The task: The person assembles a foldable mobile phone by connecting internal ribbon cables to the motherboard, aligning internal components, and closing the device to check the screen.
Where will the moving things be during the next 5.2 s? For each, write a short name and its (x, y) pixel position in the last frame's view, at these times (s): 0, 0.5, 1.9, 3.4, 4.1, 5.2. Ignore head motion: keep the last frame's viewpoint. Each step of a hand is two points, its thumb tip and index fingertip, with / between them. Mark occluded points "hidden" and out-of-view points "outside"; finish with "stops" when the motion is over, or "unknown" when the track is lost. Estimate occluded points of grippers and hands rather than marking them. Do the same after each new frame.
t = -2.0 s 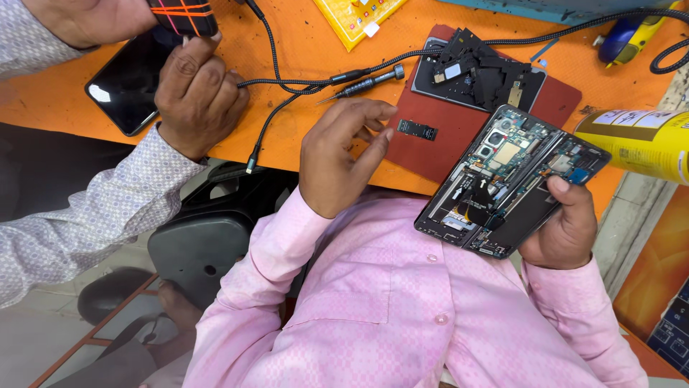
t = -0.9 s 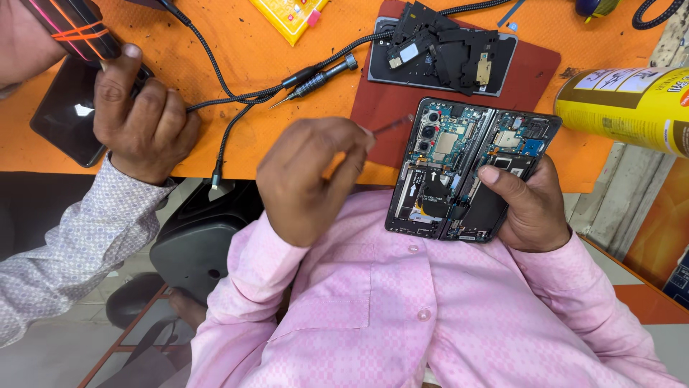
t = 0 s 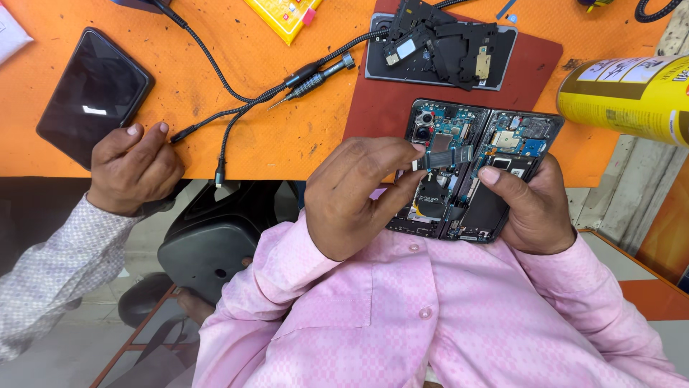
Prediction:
small black ribbon cable: (444, 158) (454, 160) (439, 177) (440, 196) (438, 198) (476, 170)
left hand: (420, 175)/(413, 150) (425, 179)/(425, 160) (426, 178)/(425, 159) (417, 197)/(430, 181) (424, 200)/(429, 184) (448, 187)/(473, 160)
right hand: (487, 172)/(477, 140) (489, 172)/(476, 144) (476, 173)/(469, 157) stops

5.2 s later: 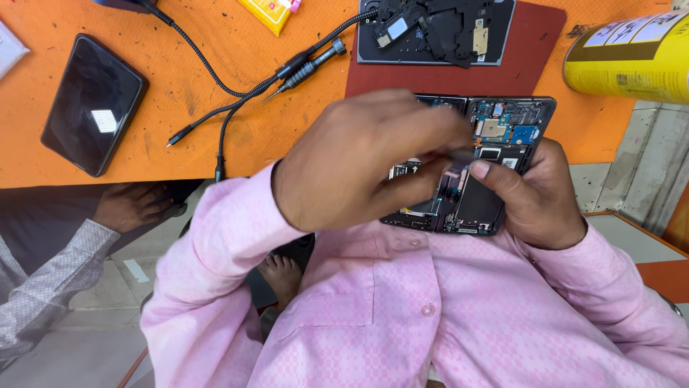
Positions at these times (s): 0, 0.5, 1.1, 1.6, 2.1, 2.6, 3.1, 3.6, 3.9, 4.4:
opened foldable phone: (463, 165) (457, 181) (460, 181) (461, 166) (459, 168) (459, 173) (455, 170) stops
small black ribbon cable: (461, 157) (508, 139) (520, 146) (432, 182) (431, 182) (477, 177) (432, 209) (421, 205) (406, 189) (427, 147)
left hand: (436, 176)/(458, 147) (472, 142)/(529, 117) (481, 149)/(523, 121) (418, 181)/(435, 175) (417, 182)/(432, 171) (441, 176)/(480, 156) (424, 193)/(453, 186) (413, 191)/(434, 181) (405, 169)/(420, 154) (401, 190)/(423, 168)

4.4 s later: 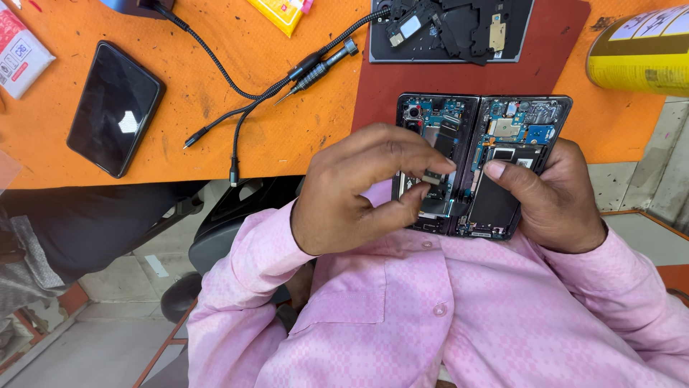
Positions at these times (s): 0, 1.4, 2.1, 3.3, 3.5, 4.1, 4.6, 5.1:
opened foldable phone: (476, 166) (468, 170) (475, 192) (472, 177) (470, 179) (471, 182) (476, 187) (473, 199)
small black ribbon cable: (444, 145) (474, 169) hidden hidden hidden hidden hidden hidden
left hand: (417, 190)/(438, 167) (430, 205)/(457, 188) (509, 181)/(560, 155) (468, 199)/(395, 85) (456, 198)/(384, 86) (461, 204)/(405, 117) (462, 214)/(409, 136) (460, 220)/(405, 161)
right hand: (494, 167)/(481, 150) (492, 179)/(483, 168) (491, 181)/(481, 171) (488, 193)/(484, 181) (488, 197)/(484, 180) (479, 213)/(485, 175) (474, 209)/(477, 180) (468, 216)/(475, 199)

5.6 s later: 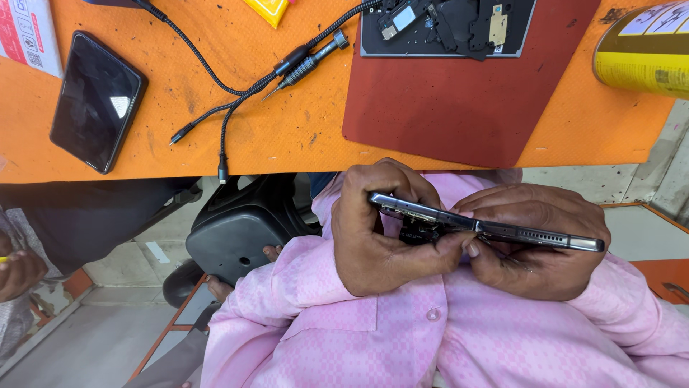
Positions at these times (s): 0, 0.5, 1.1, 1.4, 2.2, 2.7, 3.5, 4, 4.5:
opened foldable phone: (480, 224) (480, 217) (486, 207) (481, 208) (478, 221) (479, 217) (475, 214) (480, 218) (484, 228)
left hand: (467, 245)/(402, 197) (465, 237)/(400, 196) (465, 230)/(414, 175) (464, 227)/(411, 175) (462, 237)/(399, 188) (463, 236)/(398, 194) (458, 228)/(403, 184) (447, 231)/(407, 190) (443, 234)/(407, 196)

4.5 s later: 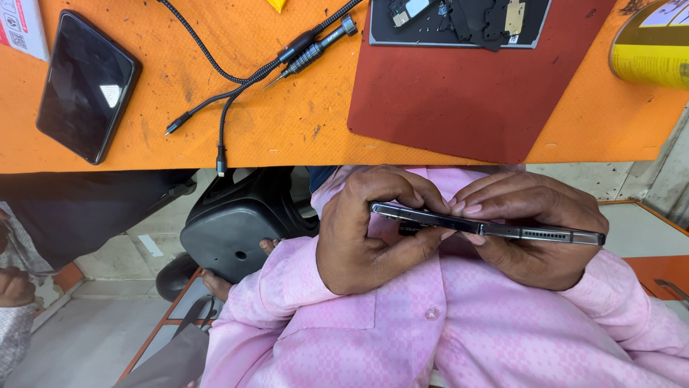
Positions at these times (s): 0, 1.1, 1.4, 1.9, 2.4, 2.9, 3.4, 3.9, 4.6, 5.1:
opened foldable phone: (484, 226) (487, 234) (487, 230) (486, 232) (490, 234) (480, 186) (489, 213) (495, 221) stops
left hand: (443, 233)/(408, 194) (452, 238)/(411, 202) (454, 236)/(408, 197) (445, 237)/(410, 205) (433, 234)/(409, 212) (446, 212)/(408, 173) (452, 228)/(438, 202) (451, 234)/(445, 210) (448, 236)/(450, 211) (447, 236)/(445, 214)
right hand: (468, 228)/(482, 207) (473, 238)/(477, 213) (469, 235)/(478, 210) (477, 248)/(481, 209) (473, 245)/(483, 209) (477, 202)/(488, 182) (479, 215)/(494, 195) (477, 213)/(492, 195) (482, 221)/(495, 197) (486, 239)/(495, 200)

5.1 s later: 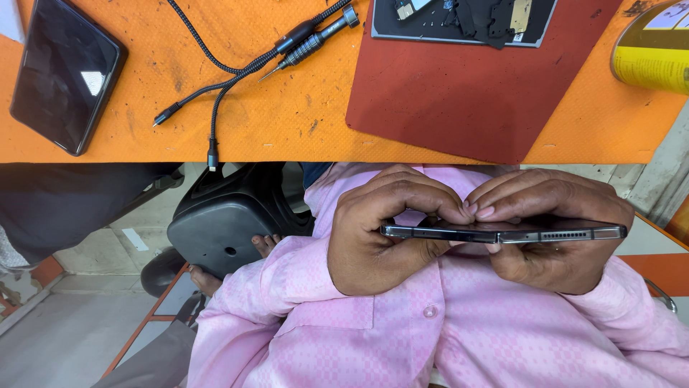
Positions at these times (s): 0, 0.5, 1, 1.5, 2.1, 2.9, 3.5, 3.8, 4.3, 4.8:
opened foldable phone: (500, 232) (502, 243) (504, 252) (502, 252) (501, 251) (502, 239) (498, 230) (496, 206) (490, 180) (494, 184)
left hand: (448, 242)/(448, 220) (440, 252)/(449, 227) (448, 281)/(450, 238) (450, 266)/(451, 237) (449, 264)/(451, 234) (439, 248)/(451, 225) (442, 241)/(447, 219) (453, 222)/(443, 201) (452, 203)/(440, 178) (458, 208)/(446, 180)
right hand: (489, 246)/(498, 206) (489, 258)/(500, 213) (484, 260)/(490, 218) (483, 257)/(490, 218) (479, 253)/(489, 216) (481, 256)/(496, 212) (477, 249)/(490, 201) (473, 208)/(488, 186) (473, 197)/(486, 179) (477, 205)/(489, 191)

